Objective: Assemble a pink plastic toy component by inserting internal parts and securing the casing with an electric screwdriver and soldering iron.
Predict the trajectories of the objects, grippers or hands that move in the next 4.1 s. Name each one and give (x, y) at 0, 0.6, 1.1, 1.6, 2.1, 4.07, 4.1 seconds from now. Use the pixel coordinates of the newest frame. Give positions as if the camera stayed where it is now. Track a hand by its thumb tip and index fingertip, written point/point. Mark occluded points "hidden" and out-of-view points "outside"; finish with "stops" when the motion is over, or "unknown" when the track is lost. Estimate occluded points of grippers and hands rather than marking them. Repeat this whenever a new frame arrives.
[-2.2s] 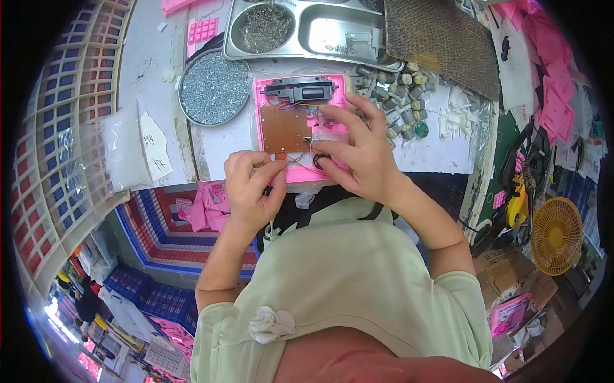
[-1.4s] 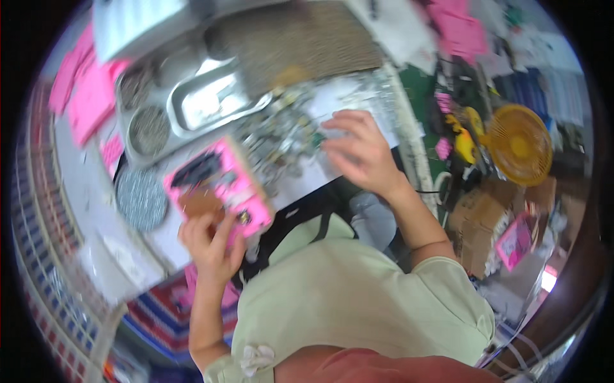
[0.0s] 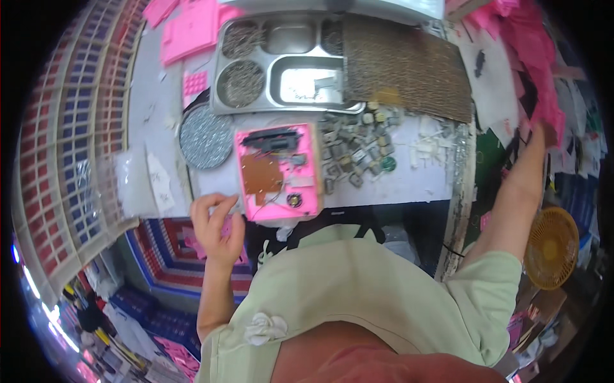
pink plastic back cover: (545, 105) (557, 96) (458, 86) (235, 186) (280, 162) (278, 170) (279, 170)
left hand: (234, 212)/(234, 197) (293, 175)/(295, 163) (307, 177)/(310, 154) (169, 127)/(221, 114) (260, 167)/(235, 131) (249, 184)/(237, 162) (250, 185)/(238, 164)
right hand: (536, 114)/(547, 127) (559, 136)/(570, 131) (453, 174)/(490, 134) (311, 200)/(289, 167) (316, 184)/(331, 135) (310, 193)/(312, 156) (309, 194)/(313, 156)

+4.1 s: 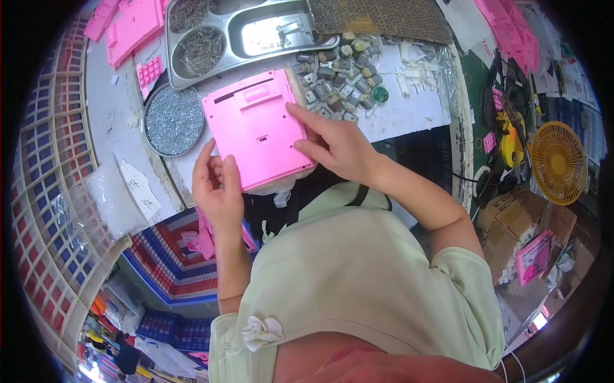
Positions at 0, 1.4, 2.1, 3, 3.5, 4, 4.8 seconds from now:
left hand: (231, 157)/(212, 139) (243, 165)/(228, 149) (171, 142)/(166, 140) (218, 118)/(208, 122) (213, 125)/(205, 124) (174, 122)/(170, 121) (282, 150)/(278, 146)
right hand: (299, 147)/(293, 106) (297, 96)/(309, 100) (267, 69)/(278, 62) (200, 57)/(205, 52) (278, 73)/(274, 66) (191, 94)/(187, 93) (205, 73)/(208, 67)

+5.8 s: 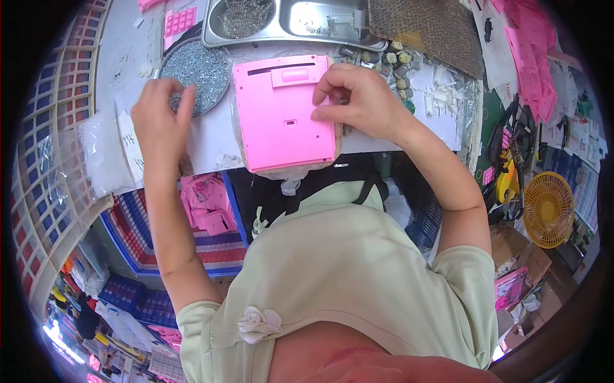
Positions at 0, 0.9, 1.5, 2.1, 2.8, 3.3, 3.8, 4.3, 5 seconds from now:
gray electric screwdriver: hidden (480, 92) (457, 149) (470, 159) (437, 189) (413, 224) (401, 208) (437, 150) (418, 42)
left hand: (199, 93)/(184, 91) (292, 146)/(289, 138) (307, 169)/(295, 162) (190, 76)/(183, 82) (193, 81)/(188, 77) (294, 136)/(290, 129) (298, 138)/(296, 127) (292, 143)/(293, 132) (297, 145)/(292, 137)
right hand: (320, 111)/(319, 99) (392, 133)/(372, 44) (347, 212)/(359, 131) (385, 175)/(397, 130) (360, 193)/(371, 164) (330, 201)/(349, 191) (312, 185)/(329, 170) (329, 141)/(349, 128) (312, 59)/(328, 45)

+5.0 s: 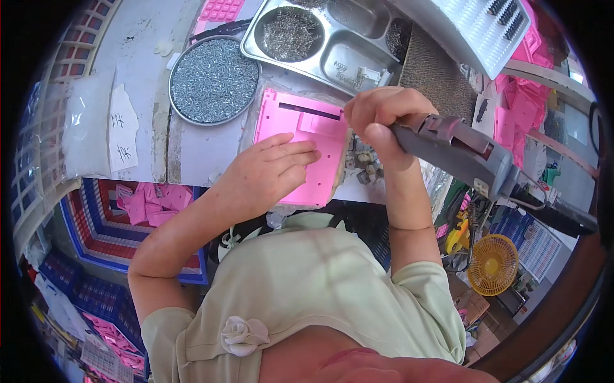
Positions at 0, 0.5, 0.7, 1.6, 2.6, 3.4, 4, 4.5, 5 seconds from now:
gray electric screwdriver: (451, 153) (497, 177) (487, 152) (476, 205) (440, 102) (384, 126) (409, 240) (365, 228) (333, 236)
left hand: (296, 183)/(296, 176) (299, 176)/(296, 165) (298, 175)/(293, 170) (288, 166)/(287, 157) (271, 169)/(263, 167) (272, 167)/(259, 174) (270, 161)/(262, 157) (216, 95)/(209, 84) (222, 81)/(212, 89)
right hand: (361, 128)/(379, 121) (431, 171)/(428, 120) (425, 135)/(427, 107) (398, 246)/(386, 199) (323, 81)/(336, 57) (256, 129)/(289, 116) (313, 262)/(308, 205) (256, 231)/(269, 191) (241, 208)/(248, 203)

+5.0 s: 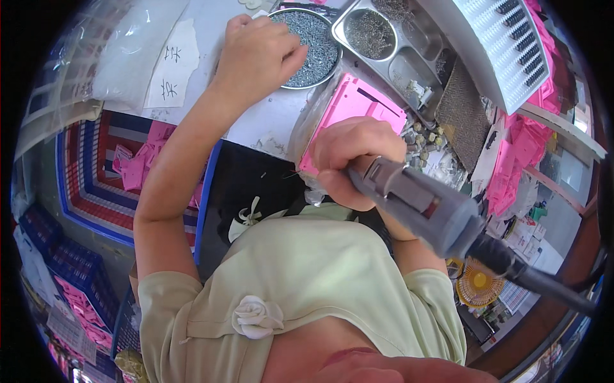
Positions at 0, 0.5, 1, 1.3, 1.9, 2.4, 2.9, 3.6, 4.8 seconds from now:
gray electric screwdriver: (413, 201) (479, 227) (455, 255) (424, 264) (444, 256) (476, 257) (450, 269) (460, 271) (374, 275)
left hand: (302, 51)/(288, 56) (314, 152)/(318, 148) (308, 164)/(321, 154) (301, 151)/(321, 145) (292, 151)/(323, 141) (315, 180)/(318, 172) (314, 180)/(316, 169) (308, 175)/(317, 171) (290, 164)/(325, 147)
right hand: (320, 166)/(336, 161) (399, 221)/(402, 184) (372, 224)/(378, 193) (339, 228)/(354, 198) (368, 237)/(370, 210) (416, 251)/(417, 217) (379, 244)/(386, 214) (402, 260)/(408, 222) (310, 209)/(320, 205)

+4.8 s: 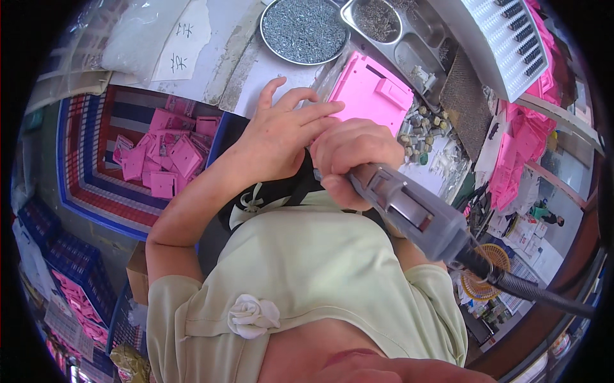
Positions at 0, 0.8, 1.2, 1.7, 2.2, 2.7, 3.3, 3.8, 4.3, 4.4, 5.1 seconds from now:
pink plastic back cover: (365, 103) (365, 103) (365, 103) (360, 112) (143, 180) hidden hidden hidden hidden hidden hidden
gray electric screwdriver: (408, 211) (505, 155) (511, 180) (508, 195) (527, 166) (530, 131) (529, 143) (566, 97) hidden hidden hidden
pink toy housing with circuit board: hidden hidden hidden hidden hidden hidden hidden hidden (371, 123) (356, 122) (357, 111)
left hand: (298, 139)/(334, 121) (371, 103)/(393, 85) (372, 105)/(395, 86) (377, 101)/(392, 80) (139, 188)/(149, 186) unknown
right hand: (323, 172)/(334, 165) (452, 118)/(460, 114) (445, 150)/(450, 141) (446, 161)/(451, 145) (492, 142)/(493, 128) (494, 114)/(496, 93) (495, 125)/(499, 105) (384, 119)/(453, 55) (403, 116)/(379, 120) (385, 114)/(371, 125) (374, 167)/(398, 130)

